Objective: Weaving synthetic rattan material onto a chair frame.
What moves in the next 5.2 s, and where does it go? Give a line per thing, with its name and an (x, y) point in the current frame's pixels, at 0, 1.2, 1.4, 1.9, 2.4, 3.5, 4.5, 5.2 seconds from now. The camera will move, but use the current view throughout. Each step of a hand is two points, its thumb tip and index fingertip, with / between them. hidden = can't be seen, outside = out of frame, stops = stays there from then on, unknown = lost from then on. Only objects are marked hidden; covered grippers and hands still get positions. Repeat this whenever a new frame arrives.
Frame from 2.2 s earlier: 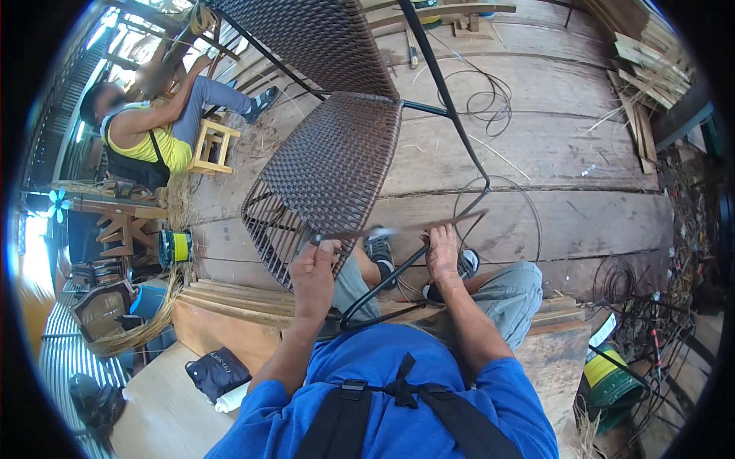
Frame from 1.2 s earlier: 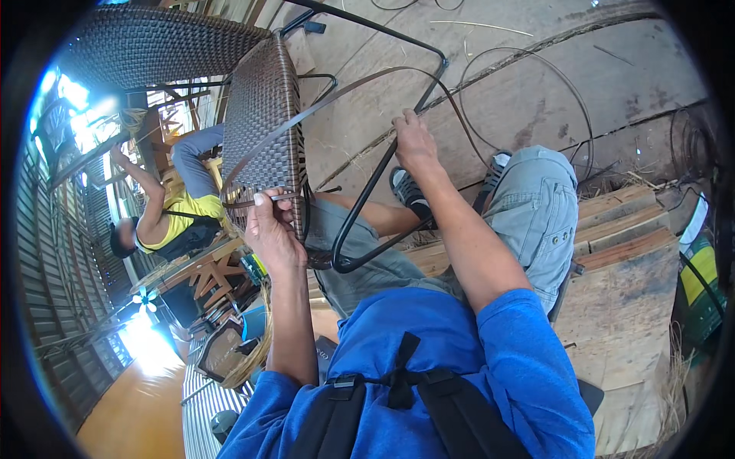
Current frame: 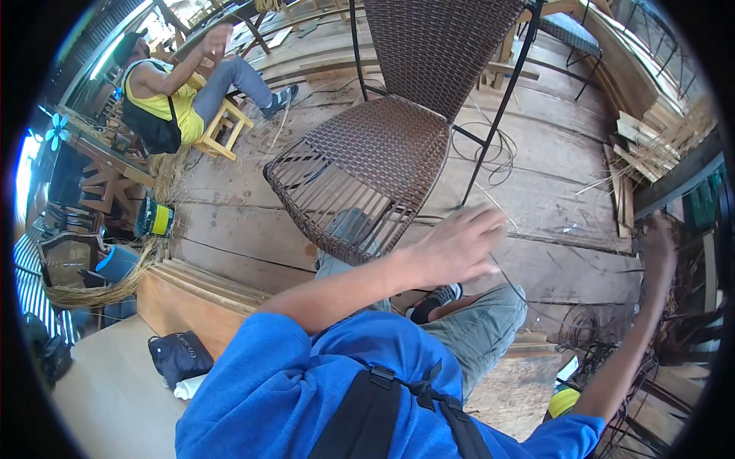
long brown synthetic rattan strip: (540, 303) (438, 188) (415, 183) (428, 242) (400, 265) (397, 238) (397, 237) (385, 227)
left hand: (492, 264)/(501, 228) (374, 191)/(376, 181) (248, 199)/(249, 195) (378, 248)/(378, 246) (381, 265)/(374, 264) (361, 222)/(362, 214) (359, 229)/(350, 219) (344, 223)/(336, 216)
right hand: (654, 239)/(652, 224) (498, 211)/(496, 197) (608, 207)/(605, 195) (491, 223)/(496, 204) (411, 273)/(421, 279) (423, 257)/(430, 270) (429, 257)/(436, 268) (419, 245)/(423, 257)

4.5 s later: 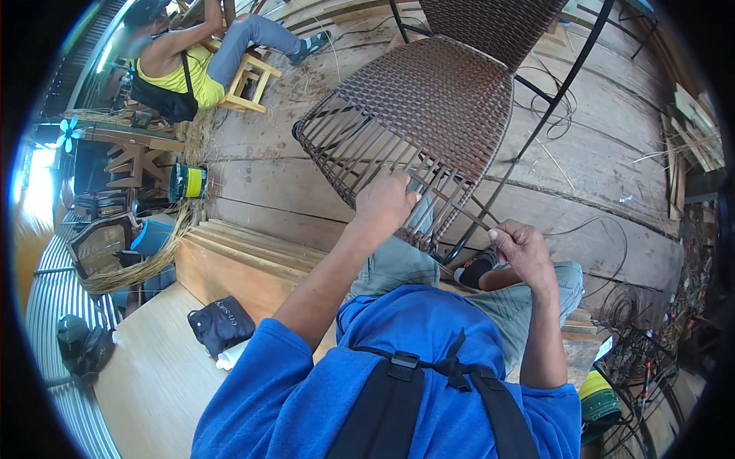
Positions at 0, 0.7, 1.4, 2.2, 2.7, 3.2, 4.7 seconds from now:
long brown synthetic rattan strip: (457, 207) (443, 193) (428, 188) (421, 179) (416, 175) (413, 171) (427, 184)
left hand: (413, 193)/(402, 180) (394, 184)/(385, 175) (363, 162)/(354, 158) (360, 140)/(350, 147) (345, 133)/(336, 136) (331, 133)/(331, 117) (294, 116)/(300, 125)
right hand: (493, 234)/(497, 246) (481, 218)/(485, 232) (488, 230)/(487, 243) (488, 233)/(486, 242) (485, 228)/(485, 241) (479, 226)/(481, 235) (464, 243)/(456, 247)

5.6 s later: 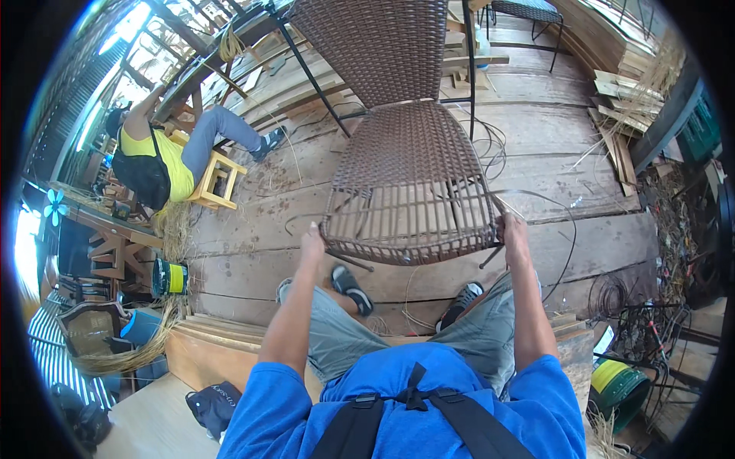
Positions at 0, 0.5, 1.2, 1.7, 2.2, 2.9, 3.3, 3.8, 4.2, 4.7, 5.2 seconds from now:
brown woven chair with black metal frame: (404, 135) (415, 148) stops
long brown synthetic rattan strip: (419, 203) (421, 230) (415, 228) (390, 229) (362, 228) (428, 216) (460, 209) (532, 174) (533, 172) (525, 188) (552, 214)
left hand: (313, 221)/(323, 236) (335, 244)/(328, 238) (322, 245)/(328, 242) (267, 261)/(265, 249) (158, 255)/(152, 260) (304, 240)/(293, 252) (382, 195)/(383, 179) (523, 192)/(514, 193) (522, 184)/(514, 187) (491, 282)/(486, 283) (440, 303)/(440, 304)
right hand: (506, 211)/(496, 222) (531, 229)/(531, 225) (533, 209)/(534, 191) (544, 186)/(538, 189) (536, 188)/(536, 187) (560, 169)/(548, 170) (523, 181)/(519, 186) (535, 195)/(528, 209) (511, 199)/(504, 195) (517, 186)/(510, 189) (535, 192)/(529, 195)

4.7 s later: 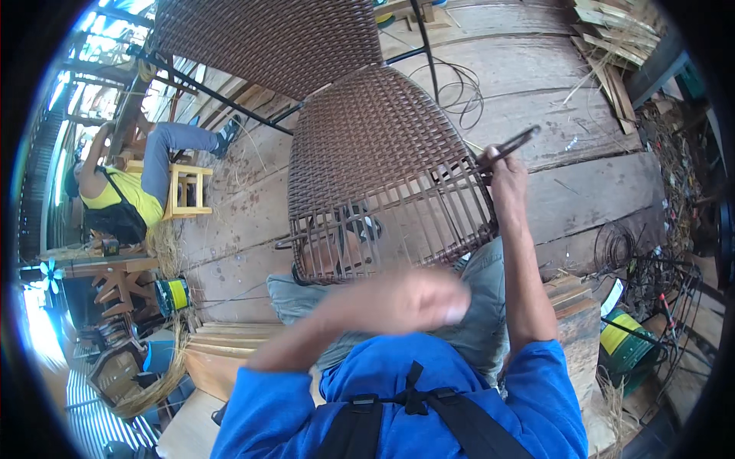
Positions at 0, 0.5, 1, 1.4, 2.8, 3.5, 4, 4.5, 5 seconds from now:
brown woven chair with black metal frame: (362, 124) (355, 126) (363, 131) (370, 119) (348, 109) (368, 120) (357, 120) stops
long brown synthetic rattan strip: (500, 151) (538, 175) (559, 209) (552, 206) (457, 138) (484, 153) (486, 159) (462, 172) (377, 219)
left hand: (457, 303)/(455, 296) (424, 280)/(425, 279) (445, 302)/(445, 303) (451, 295)/(451, 294) (445, 160)/(455, 151) (450, 163)/(438, 183) (451, 155)/(439, 172) (295, 210)/(292, 202) (240, 244)/(240, 248)
right hand: (489, 150)/(480, 155) (513, 158)/(506, 160) (513, 156)/(509, 161) (510, 133)/(497, 134) (452, 126)/(448, 113) (467, 190)/(470, 167) (479, 183)/(477, 153) (475, 172)/(473, 149) (474, 162)/(479, 146)

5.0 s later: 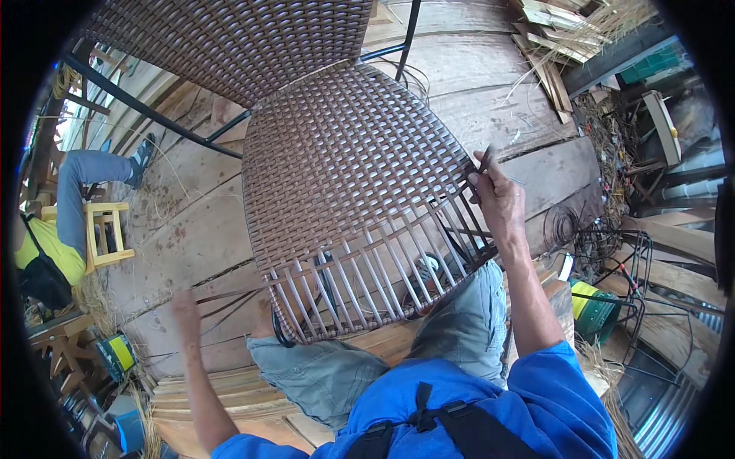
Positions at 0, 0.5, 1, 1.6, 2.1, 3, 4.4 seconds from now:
long brown synthetic rattan strip: (362, 247) (368, 240) (317, 264) (312, 245) (349, 283) (328, 307) (248, 309)
left hand: (188, 293)/(187, 297) (218, 293)/(220, 291) (237, 279)/(268, 288) (214, 263)/(228, 289) (209, 241)/(224, 266) (214, 242)/(227, 267) (363, 264)/(342, 240)
right hand: (474, 178)/(475, 160) (486, 171)/(479, 184) (485, 165)/(485, 186) (491, 167)/(485, 178) (496, 218)/(463, 209) (446, 222)/(419, 214) (416, 217)/(398, 207)

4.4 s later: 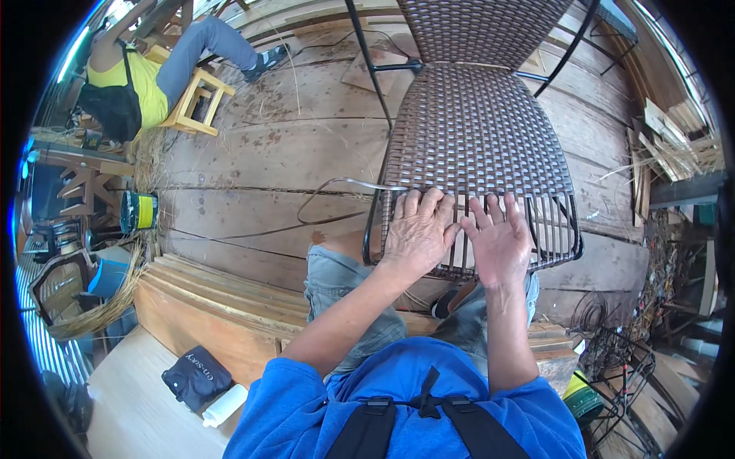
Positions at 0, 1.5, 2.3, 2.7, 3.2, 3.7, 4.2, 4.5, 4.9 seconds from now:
brown woven chair with black metal frame: (471, 112) (482, 114) (501, 163) (486, 126) (509, 105) (491, 110) (447, 120) (438, 116) (432, 115)
long brown synthetic rattan strip: (385, 187) (522, 241) (522, 241) (522, 241) (522, 241) (522, 241) (522, 241) (522, 241) (480, 257)
left hand: (454, 227)/(450, 198) outside outside outside outside outside (219, 3)/(236, 43) (243, 7)/(258, 32) (388, 265)/(377, 240)
right hand: (518, 208)/(506, 195) (439, 289)/(425, 291) (544, 307)/(527, 288) (573, 262)/(551, 254) (555, 290)/(529, 273) (544, 300)/(516, 288) (556, 277)/(532, 265) (566, 262)/(545, 250) (571, 264)/(553, 252)

